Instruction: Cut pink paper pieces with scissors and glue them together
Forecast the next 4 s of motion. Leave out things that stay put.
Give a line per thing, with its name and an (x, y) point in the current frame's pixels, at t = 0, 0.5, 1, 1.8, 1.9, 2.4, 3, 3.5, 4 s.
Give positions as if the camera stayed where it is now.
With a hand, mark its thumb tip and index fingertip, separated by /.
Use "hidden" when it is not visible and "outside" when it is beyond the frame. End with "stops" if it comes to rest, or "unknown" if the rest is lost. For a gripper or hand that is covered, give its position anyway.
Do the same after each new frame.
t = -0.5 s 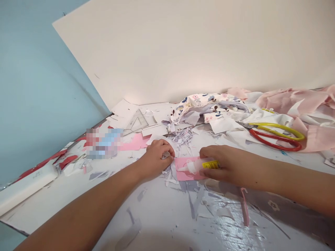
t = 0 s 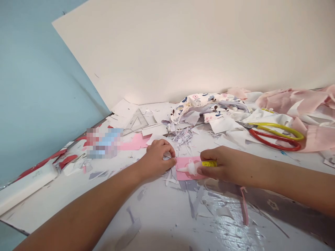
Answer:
white glue bottle with yellow label: (199, 167) (199, 172) (203, 168) (213, 136) (200, 147) (192, 155) stops
right hand: (200, 169)/(218, 170) (201, 170)/(219, 174) (209, 171)/(213, 166) (218, 119)/(212, 130) (203, 136)/(202, 141) (191, 153)/(193, 150) (191, 152)/(194, 151) stops

